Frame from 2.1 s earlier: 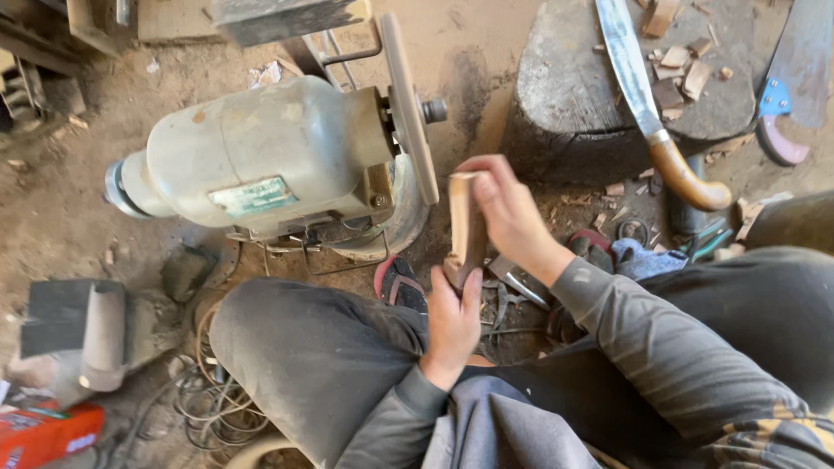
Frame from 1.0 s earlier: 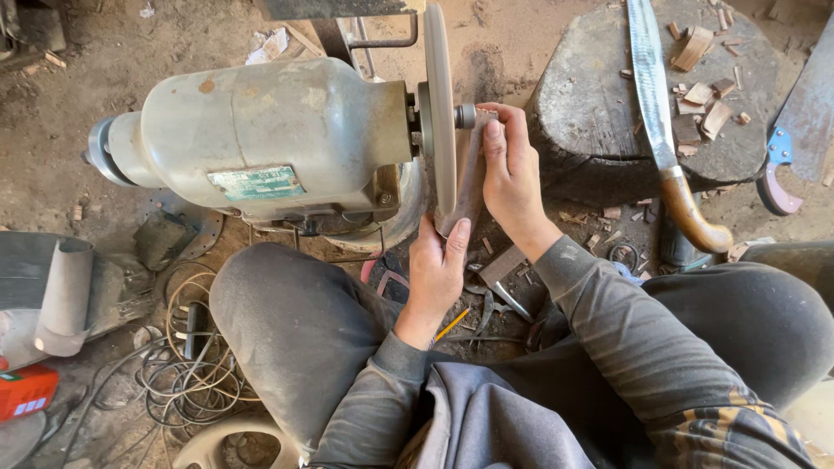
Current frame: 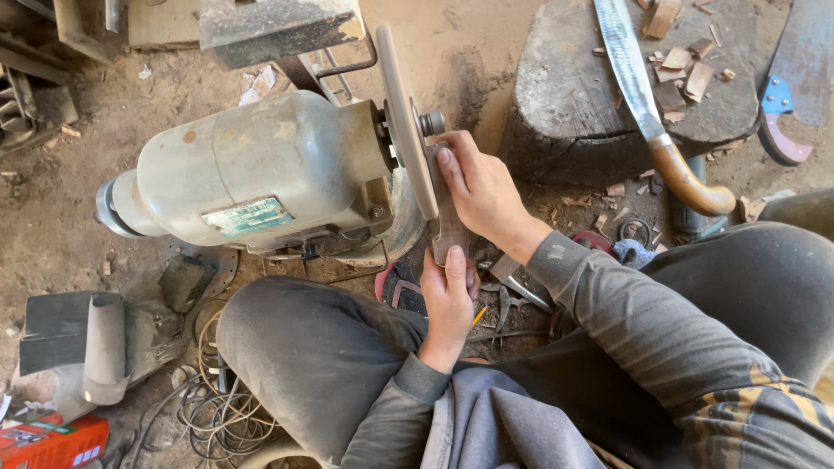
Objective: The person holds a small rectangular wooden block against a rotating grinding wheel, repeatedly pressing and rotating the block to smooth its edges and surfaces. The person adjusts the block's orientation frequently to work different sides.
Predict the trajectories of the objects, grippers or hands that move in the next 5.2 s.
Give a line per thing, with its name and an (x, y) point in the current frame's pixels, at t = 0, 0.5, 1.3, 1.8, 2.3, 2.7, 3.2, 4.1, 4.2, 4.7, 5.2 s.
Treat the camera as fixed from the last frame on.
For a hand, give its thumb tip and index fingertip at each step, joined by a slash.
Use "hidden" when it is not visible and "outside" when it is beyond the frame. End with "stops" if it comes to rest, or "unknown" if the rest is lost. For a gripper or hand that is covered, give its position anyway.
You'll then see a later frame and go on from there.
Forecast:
small wooden block: (444, 202) (489, 251) (571, 249) (544, 243) (517, 206) (503, 201) (487, 210) (487, 226) (487, 229) (531, 250) (513, 247)
left hand: (456, 250)/(460, 251) (506, 289)/(489, 291) (580, 304)/(553, 305) (561, 308)/(537, 302) (516, 266)/(501, 250) (502, 257)/(496, 252) (494, 261)/(490, 255) (498, 275)/(501, 280) (497, 280)/(501, 281) (506, 290)/(530, 330) (533, 296)/(536, 298)
right hand: (443, 152)/(441, 143) (497, 206)/(483, 187) (601, 195)/(576, 180) (573, 186)/(555, 175) (559, 162)/(535, 150) (536, 156)/(518, 144) (504, 150)/(488, 151) (494, 167)/(495, 179) (495, 170)/(496, 182) (555, 194)/(520, 185) (516, 195)/(507, 185)

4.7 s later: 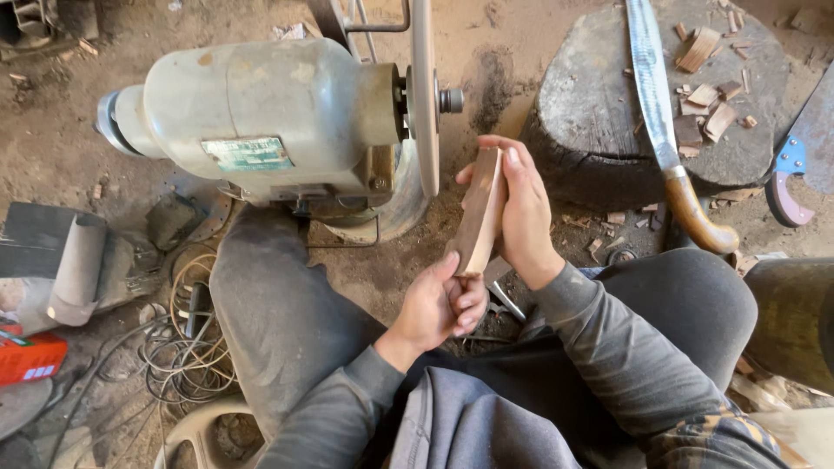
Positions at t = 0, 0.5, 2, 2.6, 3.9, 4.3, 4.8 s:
small wooden block: (481, 212) (465, 208) (445, 182) (448, 142) (468, 196) (469, 191) (453, 163)
left hand: (451, 248)/(467, 293) (475, 258)/(480, 266) (456, 237)/(473, 276) (461, 196)/(476, 225) (452, 263)/(452, 237) (478, 263)/(448, 227) (466, 202)/(474, 239)
right hand: (512, 159)/(482, 146) (475, 155)/(470, 145) (457, 128)/(452, 129) (463, 88)/(456, 96) (513, 157)/(491, 130) (486, 143)/(479, 132) (469, 113)/(455, 103)

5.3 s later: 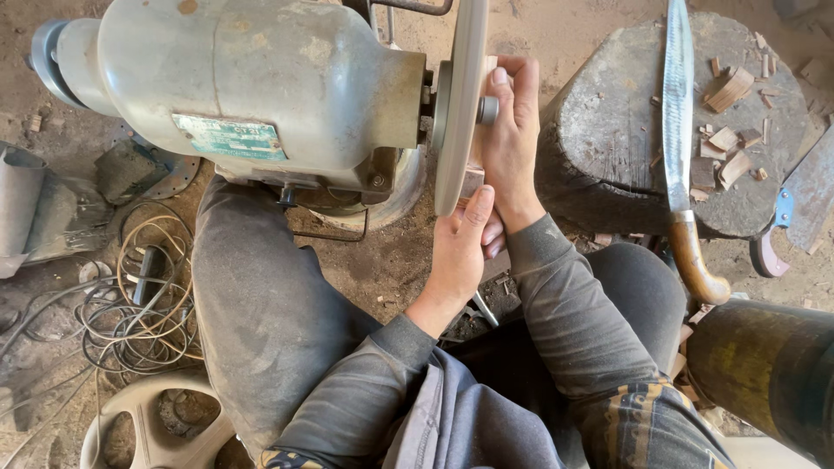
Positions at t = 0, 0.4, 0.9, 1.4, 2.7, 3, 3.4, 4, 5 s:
small wooden block: (477, 133) (477, 139) (473, 149) (477, 131) (501, 222) (493, 215) (477, 177) (489, 128) (498, 246)
left hand: (482, 193)/(492, 220) (483, 202)/(479, 242) (478, 215)/(483, 255) (480, 186)/(486, 230) (513, 296)/(489, 276) (501, 278)/(506, 304) (482, 230)/(493, 277) (487, 187)/(497, 235) (482, 312)/(463, 271)
right hand: (500, 75)/(488, 73) (503, 85)/(491, 80) (501, 107)/(493, 95) (504, 71)/(496, 73) (546, 180)/(530, 151) (523, 163)/(514, 146) (502, 125)/(494, 116) (513, 65)/(498, 64) (559, 214)/(535, 177)

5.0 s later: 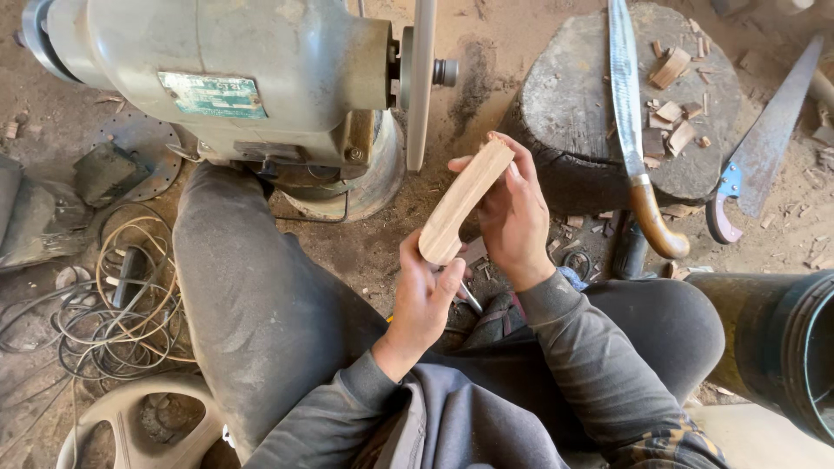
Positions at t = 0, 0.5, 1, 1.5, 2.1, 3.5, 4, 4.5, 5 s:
small wooden block: (465, 201) (468, 199) (455, 187) (462, 144) (462, 130) (443, 142) (431, 168) (421, 205) (457, 188)
left hand: (454, 266)/(436, 233) (462, 263)/(445, 242) (428, 243)/(462, 238) (445, 186)/(452, 191) (441, 176)/(451, 189) (424, 190)/(441, 214) (405, 208)/(431, 237) (397, 242)/(421, 280) (439, 242)/(426, 221)
right hand: (515, 163)/(493, 134) (512, 153)/(483, 119) (477, 152)/(475, 114) (478, 115)/(494, 77) (479, 112)/(496, 70) (455, 119)/(471, 84) (450, 144)/(462, 112) (433, 188)/(443, 153) (496, 173)/(494, 126)

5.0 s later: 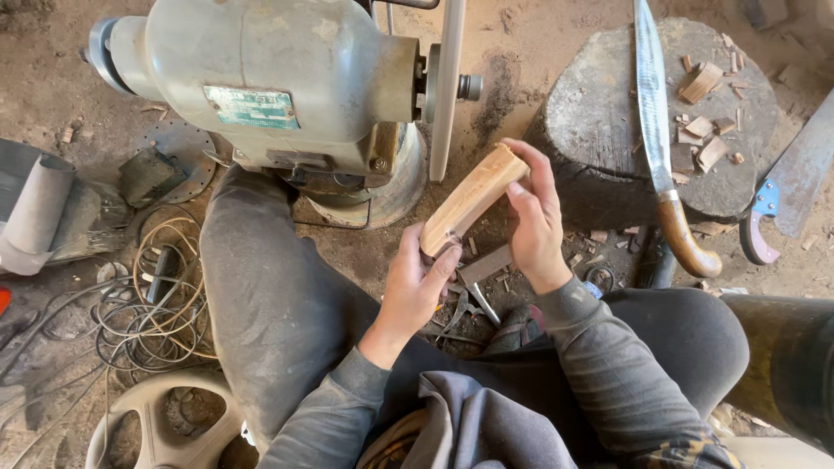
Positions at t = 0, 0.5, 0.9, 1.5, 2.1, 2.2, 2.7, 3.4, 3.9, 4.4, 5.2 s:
small wooden block: (473, 199) (471, 152) (473, 135) (463, 147) (451, 170) (451, 175) (441, 231) (469, 182) (480, 132) (466, 141) (451, 200)
left hand: (455, 251)/(443, 230) (457, 202)/(463, 203) (459, 186)/(460, 190) (447, 195)/(460, 198) (434, 214)/(451, 222) (432, 219)/(447, 227) (433, 273)/(443, 281) (449, 232)/(454, 217) (457, 186)/(464, 184) (445, 188)/(456, 193) (432, 246)/(448, 244)
right hand: (512, 185)/(510, 140) (491, 128)/(498, 93) (493, 108)/(497, 76) (476, 117)/(488, 88) (462, 143)/(474, 115) (461, 148)/(472, 119) (447, 208)/(453, 174) (495, 164)/(504, 128) (503, 110)/(512, 74) (482, 114)/(492, 80) (467, 178)/(473, 146)

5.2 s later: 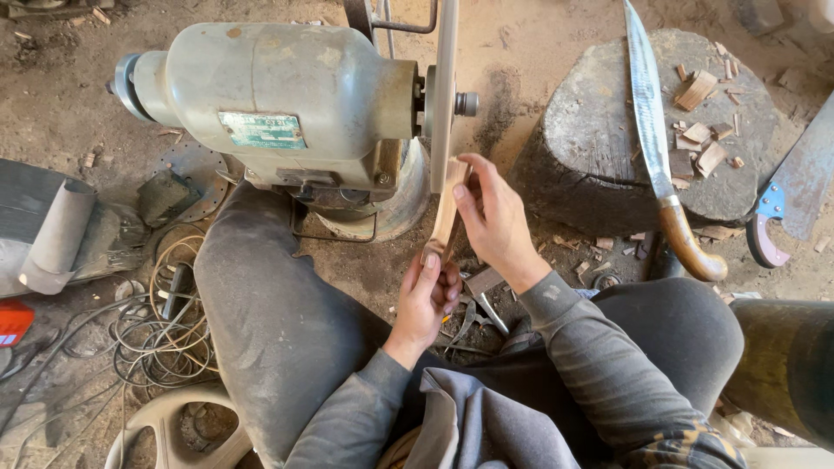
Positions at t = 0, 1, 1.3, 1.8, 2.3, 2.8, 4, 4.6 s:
small wooden block: (446, 211) (475, 167) (470, 160) (468, 157) (466, 154) (463, 154) (456, 171) (450, 215)
left hand: (429, 257)/(446, 254) (470, 214)/(476, 220) (467, 206)/(476, 208) (465, 204)/(471, 208) (462, 202)/(469, 211) (459, 202)/(466, 211) (444, 212)/(459, 208) (433, 259)/(448, 260)
right hand: (460, 190)/(465, 159) (494, 124)/(484, 106) (488, 116)/(479, 103) (486, 110)/(477, 97) (486, 111)/(477, 93) (485, 114)/(477, 96) (479, 125)/(480, 115) (471, 173)/(475, 155)

